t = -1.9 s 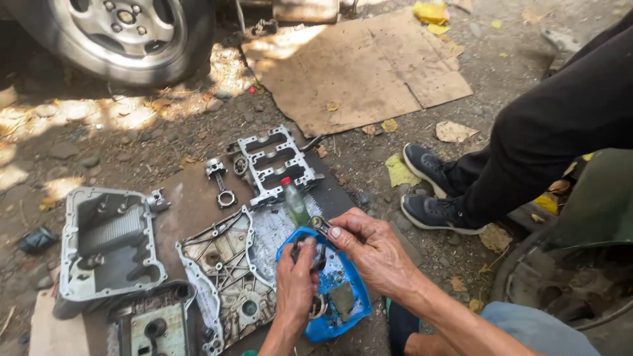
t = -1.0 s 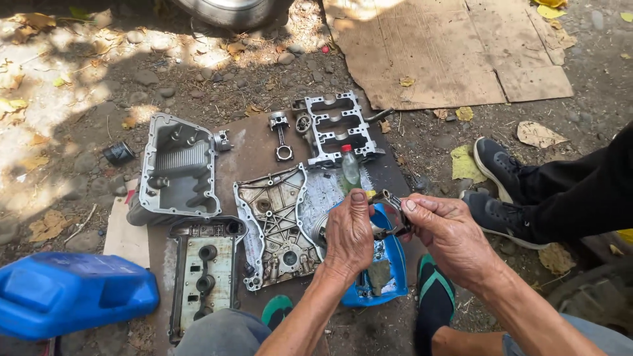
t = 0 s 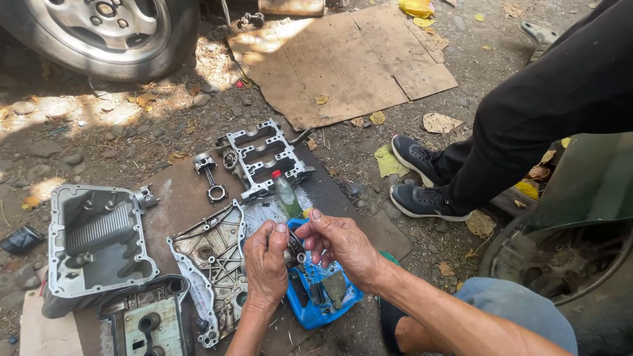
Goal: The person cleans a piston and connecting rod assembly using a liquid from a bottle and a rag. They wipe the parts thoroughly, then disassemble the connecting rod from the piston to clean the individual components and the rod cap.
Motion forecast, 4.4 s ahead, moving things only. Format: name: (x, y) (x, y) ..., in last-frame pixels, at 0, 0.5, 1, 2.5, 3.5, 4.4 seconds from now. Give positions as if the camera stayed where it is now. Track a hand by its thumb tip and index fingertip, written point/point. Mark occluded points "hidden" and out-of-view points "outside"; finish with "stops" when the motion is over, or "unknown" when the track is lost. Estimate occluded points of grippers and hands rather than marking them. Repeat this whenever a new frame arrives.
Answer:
piston with dark connecting rod: (294, 253) (294, 245) (276, 239) (264, 250) (255, 226) (228, 219)
curved connecting rod cap: hidden hidden hidden (245, 229) (232, 194) (217, 193)
left hand: (282, 229)/(282, 250) (280, 225)/(291, 237) (279, 216)/(278, 231) (218, 209)/(247, 218) (208, 190)/(240, 196) (188, 183)/(218, 194)
right hand: (316, 212)/(301, 239) (301, 232)/(303, 249) (312, 220)/(301, 238) (284, 260)/(294, 271) (337, 277)/(341, 267) (331, 302)/(340, 304)

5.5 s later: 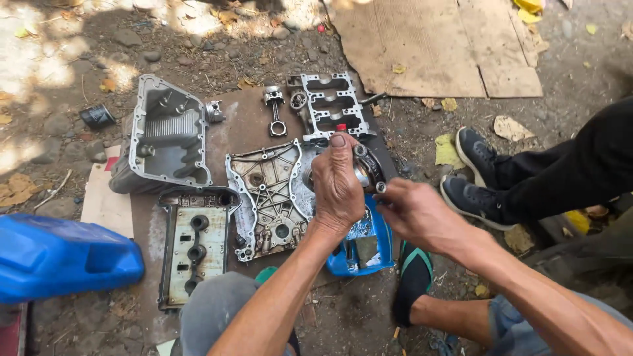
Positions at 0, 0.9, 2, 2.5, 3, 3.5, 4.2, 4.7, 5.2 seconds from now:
piston with dark connecting rod: (362, 176) (378, 189) (363, 184) (372, 204) (364, 194) (364, 194) (377, 193) (387, 177) (381, 190)
curved connecting rod cap: (370, 166) (373, 170) (350, 165) (370, 198) (353, 158) (364, 154) (383, 153) (394, 146) (402, 186)
left hand: (332, 138)/(364, 160) (404, 169)/(384, 175) (348, 140)/(364, 150) (382, 189)/(391, 203) (352, 158)/(356, 160) (369, 146)/(368, 150) (397, 173)/(392, 164) (403, 173)/(400, 171) (414, 205)/(390, 197)
right hand: (382, 214)/(379, 211) (409, 161)/(372, 207) (371, 224)/(376, 190) (378, 215)/(360, 190) (366, 217)/(371, 228) (358, 210)/(360, 216) (368, 193)/(373, 199) (366, 197)/(375, 180) (486, 87)/(439, 104)

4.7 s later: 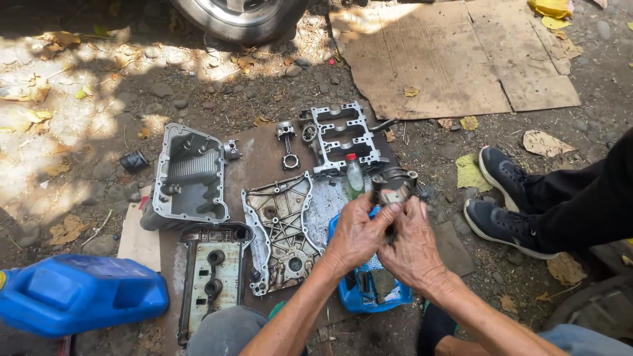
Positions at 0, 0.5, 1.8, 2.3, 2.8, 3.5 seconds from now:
piston with dark connecting rod: (390, 210) (381, 224) (355, 242) hidden hidden (363, 251)
curved connecting rod cap: (396, 178) (403, 220) (396, 241) hidden hidden (369, 250)
left hand: (402, 207)/(402, 204) (414, 241)/(391, 231) (365, 256)/(375, 252) unknown
right hand: (370, 230)/(380, 212) (481, 119)/(435, 137) (414, 181)/(405, 209) unknown

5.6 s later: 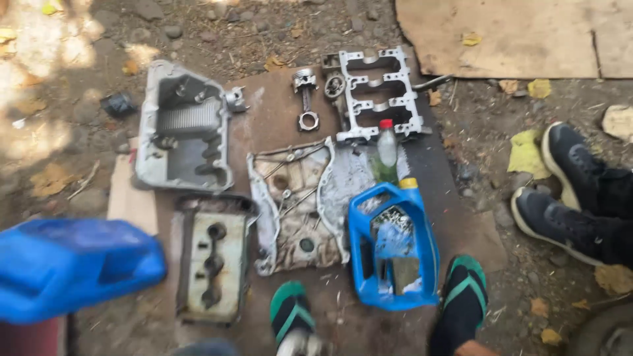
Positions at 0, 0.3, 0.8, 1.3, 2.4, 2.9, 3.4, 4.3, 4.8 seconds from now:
piston with dark connecting rod: (300, 345) (362, 314) (409, 318) (426, 326) (424, 304) (453, 258) (436, 266) (321, 151) (238, 149)
curved connecting rod cap: hidden (354, 235) (421, 219) (412, 258) (406, 259) (447, 191) (418, 208) hidden hidden
left hand: (77, 149)/(89, 132) (402, 287)/(395, 274) (368, 214)/(425, 236) (431, 243)/(449, 262) (404, 235)/(429, 241) (424, 237)/(416, 225) (434, 207)/(417, 224) (326, 124)/(339, 137) (206, 111)/(232, 110)
right hand: outside (439, 266)/(434, 252) (389, 327)/(379, 323) (405, 332)/(426, 335) (406, 310)/(436, 306) (435, 251)/(451, 266) (422, 262)/(440, 276) (441, 131)/(442, 116) (443, 120)/(446, 130)

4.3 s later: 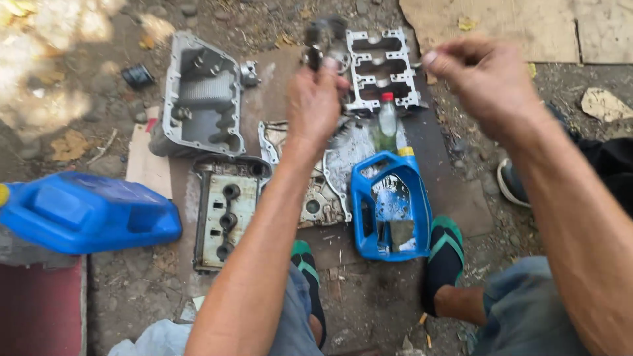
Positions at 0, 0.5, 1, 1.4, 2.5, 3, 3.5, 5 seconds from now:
piston with dark connecting rod: (324, 89) (253, 80) (234, 97) (243, 113) (337, 178) (368, 195) (382, 188) (387, 217)
piston with connecting rod and cap: (310, 60) (310, 60) (310, 60) (310, 60) (335, 29) (410, 94) (404, 129) (412, 166)
curved connecting rod cap: hidden hidden hidden hidden (328, 134) (356, 149) (363, 150) (376, 177)
left hand: (330, 61)/(341, 77) (227, 39)/(248, 43) (199, 36)/(194, 32) (246, 106)/(242, 91) (331, 152)/(331, 152) (362, 168)/(358, 153) (372, 163)/(373, 162) (379, 197)/(383, 187)
right hand: (430, 65)/(431, 56) (432, 59)/(434, 69) (411, 105)/(417, 108) (379, 105)/(384, 102) (338, 39)/(336, 43) (401, 118)/(406, 105) (399, 145)/(412, 129) (420, 200)/(426, 180)

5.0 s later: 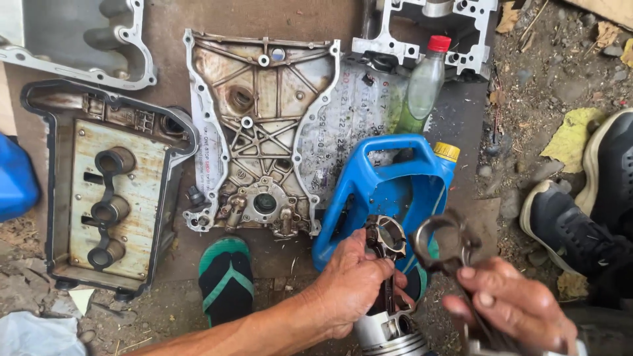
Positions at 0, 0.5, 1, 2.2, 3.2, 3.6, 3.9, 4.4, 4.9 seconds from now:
piston with dark connecting rod: (388, 307) (382, 302) (353, 289) (326, 320) (325, 226) (350, 241) (355, 236) (411, 227) (422, 204)
piston with connecting rod and cap: (480, 302) (436, 277) outside outside stops
curved connecting rod cap: (388, 223) (380, 220) (378, 250) (403, 254) (399, 218) (411, 238) (390, 214) (484, 200) (457, 184)
left hand: (384, 268)/(392, 242) (380, 270)/(392, 239) (350, 301)/(378, 262) (349, 305)/(366, 293) (347, 240)/(351, 203) (379, 252)/(377, 231) (386, 231)/(384, 201) (422, 239)/(429, 220) (420, 210)/(439, 174)
right hand: (447, 304)/(480, 302) (418, 289)/(430, 264) (404, 59)/(412, 37) (416, 260)/(404, 249) (400, 222)/(390, 215) (417, 245)/(398, 215) (404, 214)/(408, 202) (485, 201)/(489, 182) (461, 180)/(468, 176)

